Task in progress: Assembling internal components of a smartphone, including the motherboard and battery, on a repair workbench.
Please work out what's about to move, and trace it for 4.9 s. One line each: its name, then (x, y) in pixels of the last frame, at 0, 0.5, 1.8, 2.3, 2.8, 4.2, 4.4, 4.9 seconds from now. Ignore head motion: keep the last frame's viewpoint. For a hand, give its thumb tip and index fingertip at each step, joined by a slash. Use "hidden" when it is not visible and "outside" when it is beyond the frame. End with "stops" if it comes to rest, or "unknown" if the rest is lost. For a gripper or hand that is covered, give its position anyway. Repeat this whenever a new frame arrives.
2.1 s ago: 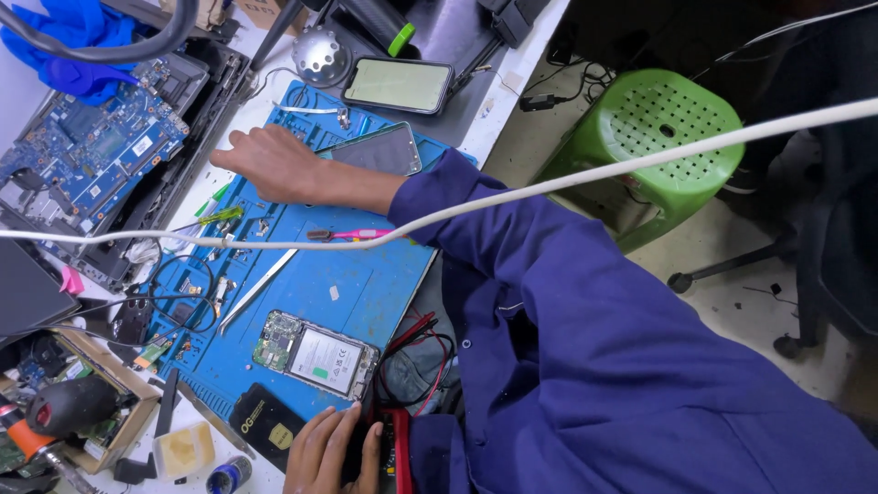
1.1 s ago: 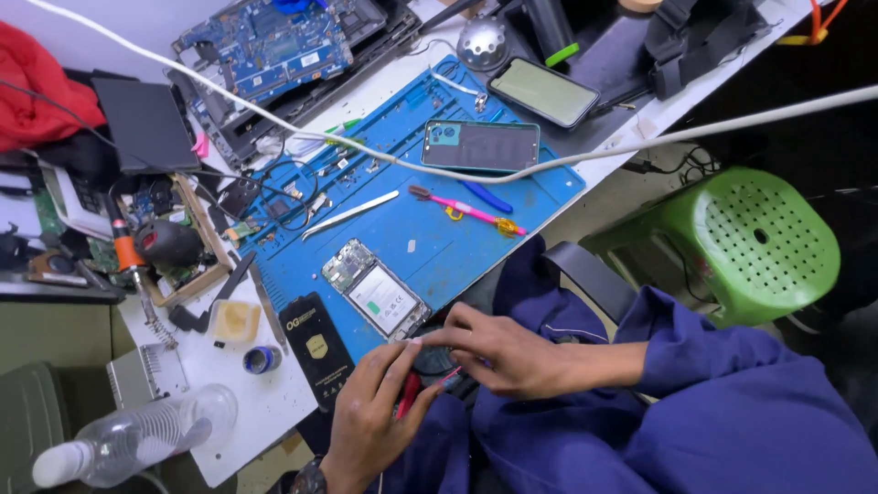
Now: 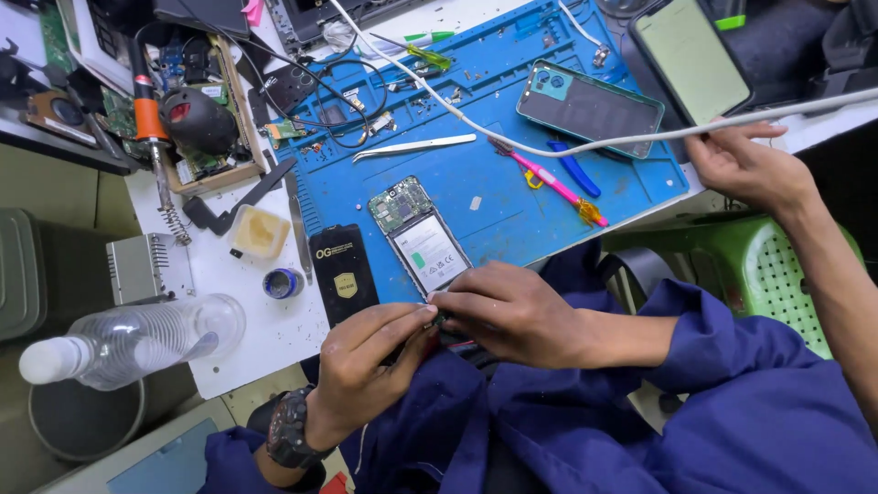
opened smartphone with battery and motherboard: (421, 243) (421, 243) (421, 243) (421, 243) (421, 243) (429, 226) stops
small green circuit board: (438, 318) (444, 306) (443, 322) (449, 305) (470, 284) (494, 253) (495, 263) (467, 272)
left hand: (436, 329)/(435, 312) (441, 318)/(431, 308) (433, 338)/(426, 325) (443, 315)/(439, 310) (450, 301)/(430, 271) (450, 292)/(449, 271) (444, 275)/(446, 261) (443, 267)/(449, 252)
right hand: (447, 323)/(435, 299) (463, 313)/(448, 293) unknown

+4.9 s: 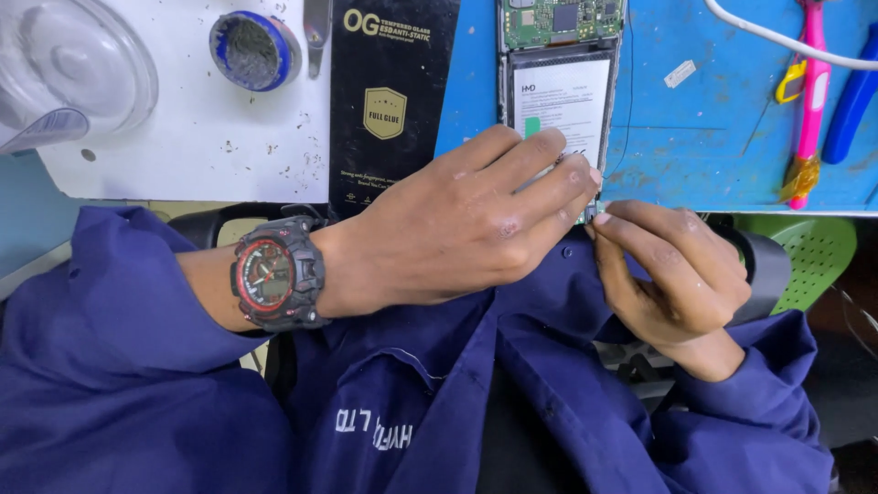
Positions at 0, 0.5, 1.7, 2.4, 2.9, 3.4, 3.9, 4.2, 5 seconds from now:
small green circuit board: (589, 213) hidden (586, 195) (586, 197) (590, 194) (591, 196) (583, 201) stops
left hand: (565, 193)/(587, 170) (564, 182)/(567, 171) (583, 189)/(556, 194) (575, 201)/(551, 207) (582, 214)/(559, 209) (573, 222)/(560, 202) (572, 214)/(552, 205) (560, 217)/(556, 190) (567, 218)/(554, 203)
right hand: (601, 213)/(602, 220) (593, 206)/(594, 215) (589, 212)/(603, 212) (596, 228)/(582, 215) (602, 225)/(589, 207) (602, 244)/(579, 213) (600, 216)/(592, 202) (604, 210)/(584, 203) (603, 230)/(582, 203)

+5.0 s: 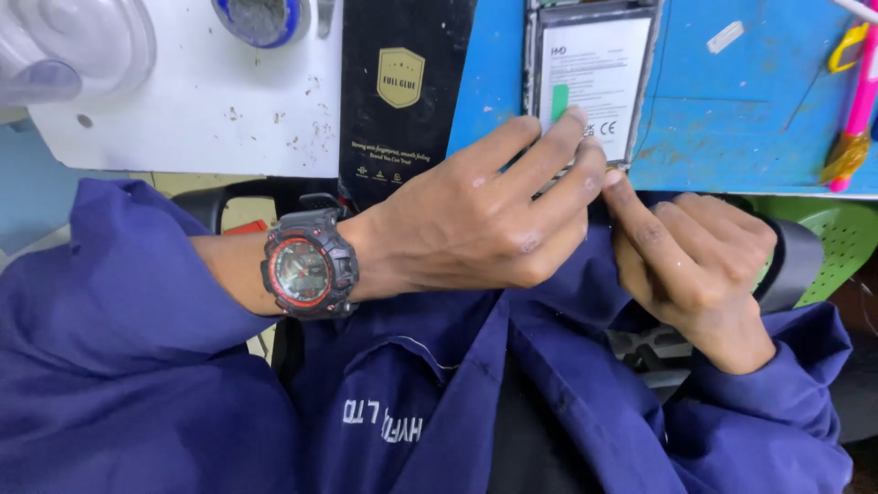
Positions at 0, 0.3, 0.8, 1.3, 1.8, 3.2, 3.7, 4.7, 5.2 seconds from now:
opened smartphone with battery and motherboard: (594, 44) (592, 41) (609, 50) (604, 101) (619, 116) (602, 38) (597, 27) (611, 6) outside
small green circuit board: (613, 166) (606, 177) (620, 189) (601, 226) hidden (545, 179) hidden hidden hidden
left hand: (598, 188)/(582, 172) (589, 190)/(576, 177) (605, 209)/(584, 198) (566, 126)/(623, 10) (535, 113)/outside (566, 203)/outside (553, 139)/(549, 152) (574, 133)/(539, 169) (578, 126)/(544, 154)
right hand: (630, 206)/(608, 176) (630, 198)/(614, 179) (637, 224)/(617, 191) (592, 244)/(614, 207) (574, 250)/(589, 206) (619, 188)/(606, 181) (600, 184)/(585, 176) (708, 43)/(666, 35) (658, 116)/(640, 85)

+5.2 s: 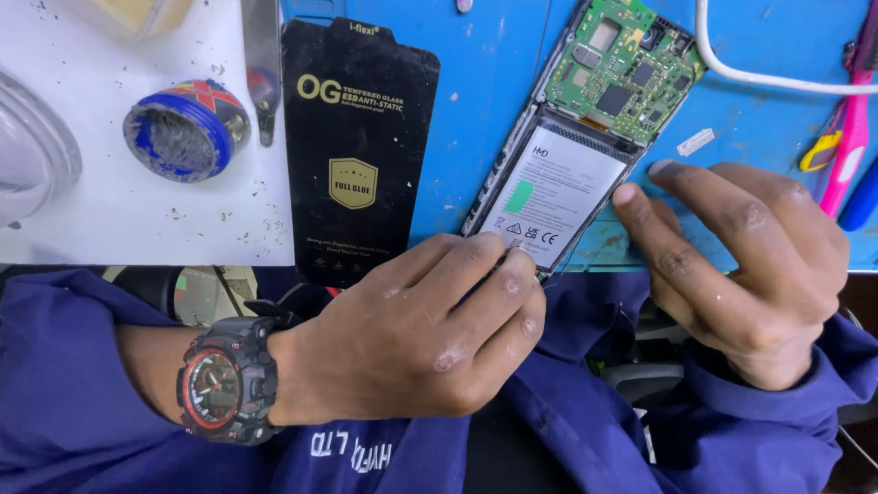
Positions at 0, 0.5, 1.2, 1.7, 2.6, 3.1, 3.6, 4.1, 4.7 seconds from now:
opened smartphone with battery and motherboard: (582, 145) (581, 150) (571, 161) (568, 170) (560, 189) (564, 187) (561, 193) (557, 205) (572, 218)
left hand: (545, 278)/(512, 292) (545, 289)/(513, 297) (523, 284)/(492, 315) (544, 278)/(492, 309) (505, 259)/(483, 304) (538, 272)/(489, 296) (518, 261)/(492, 295) (510, 260)/(480, 285) (527, 269)/(500, 292)
right hand: (632, 236)/(616, 201) (612, 244)/(582, 237) (595, 251)/(573, 249) (593, 255)/(563, 267) (567, 269)/(553, 279) (576, 282)/(558, 277) (571, 274)/(556, 277) (569, 269)/(551, 277) (562, 295)/(549, 275)

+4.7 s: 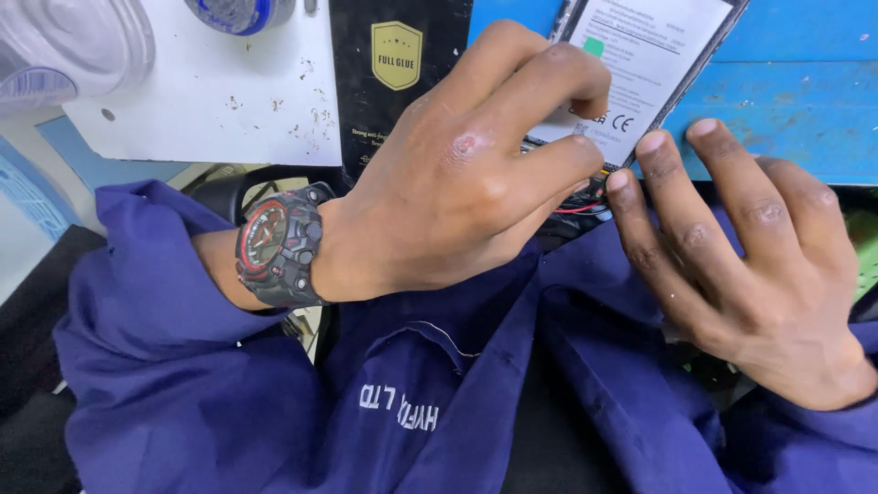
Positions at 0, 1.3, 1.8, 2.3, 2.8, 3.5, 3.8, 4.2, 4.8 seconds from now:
opened smartphone with battery and motherboard: (642, 48) (627, 98) (632, 92) stops
left hand: (582, 128)/(548, 160) (587, 183)/(598, 176) (581, 182)/(596, 172) (583, 179)/(595, 170) (580, 177)/(598, 167) (573, 178)/(596, 175) stops
right hand: (631, 198)/(615, 172) (632, 207)/(627, 175) stops

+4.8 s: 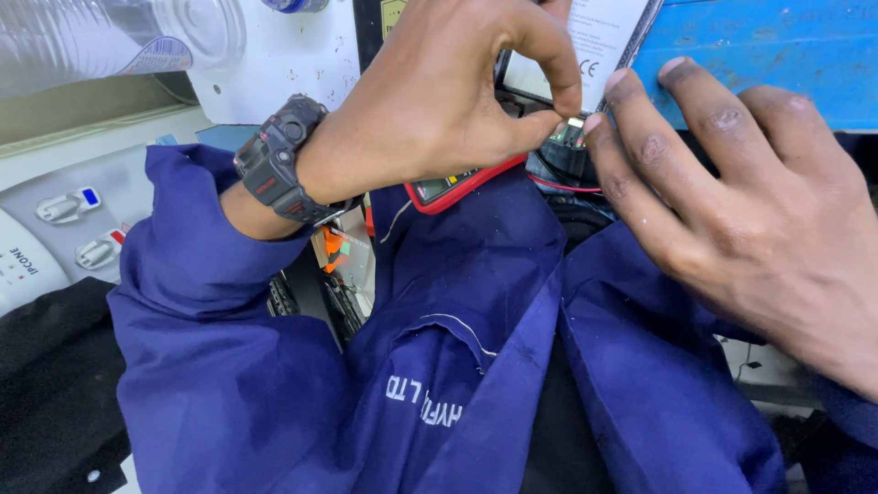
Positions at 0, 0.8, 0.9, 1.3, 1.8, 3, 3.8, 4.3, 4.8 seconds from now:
opened smartphone with battery and motherboard: (597, 27) (612, 1) outside outside outside outside outside outside outside
small green circuit board: (569, 130) (580, 130) (579, 138) (573, 150) hidden hidden hidden hidden (555, 93)
left hand: (551, 117)/(566, 109) (578, 118)/(564, 108) (577, 111)/(570, 110) (573, 157)/(566, 130) (553, 136)/(557, 116) (572, 97)/(573, 98) (570, 79)/(561, 92) (578, 74)/(564, 93) (575, 87)/(567, 96)
right hand: (615, 143)/(604, 118) (628, 147)/(608, 124) (626, 148)/(611, 126) (694, 157)/(646, 118) (648, 131)/(629, 106) (628, 129)/(607, 110) (638, 133)/(600, 119) (632, 132)/(601, 117) (628, 121)/(616, 114)

